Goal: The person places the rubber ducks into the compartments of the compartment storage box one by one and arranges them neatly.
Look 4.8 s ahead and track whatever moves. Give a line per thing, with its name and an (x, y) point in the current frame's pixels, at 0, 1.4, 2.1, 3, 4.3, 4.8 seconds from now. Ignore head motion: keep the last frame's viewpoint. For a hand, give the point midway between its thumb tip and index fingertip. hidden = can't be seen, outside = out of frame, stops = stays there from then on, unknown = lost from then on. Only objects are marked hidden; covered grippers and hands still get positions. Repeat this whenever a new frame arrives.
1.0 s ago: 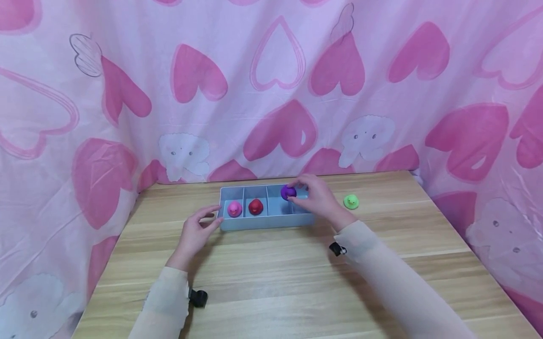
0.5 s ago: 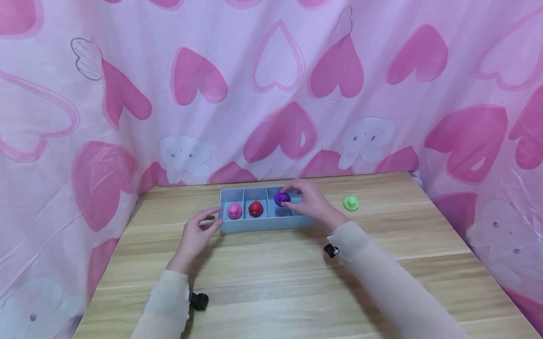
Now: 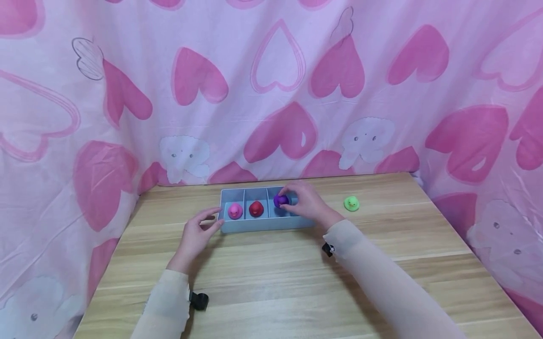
right hand: (280, 202) (278, 207) (281, 200) (318, 194) (354, 203) (354, 203)

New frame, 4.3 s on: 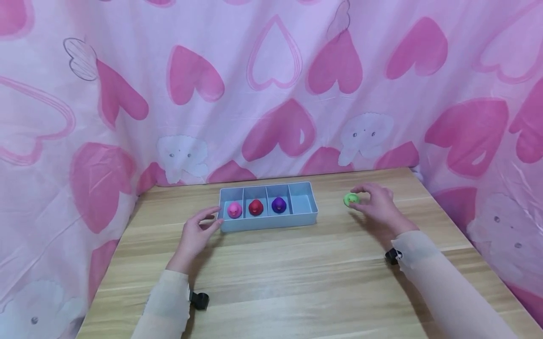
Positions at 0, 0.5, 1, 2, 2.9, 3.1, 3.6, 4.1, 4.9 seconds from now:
green rubber duck: (351, 200) (351, 200) (350, 199) (344, 196) (332, 191) (327, 190) (313, 189) (306, 194) (300, 201)
right hand: (354, 199) (354, 199) (353, 199) (347, 196) (335, 192) (330, 191) (316, 191) (305, 195) (300, 202)

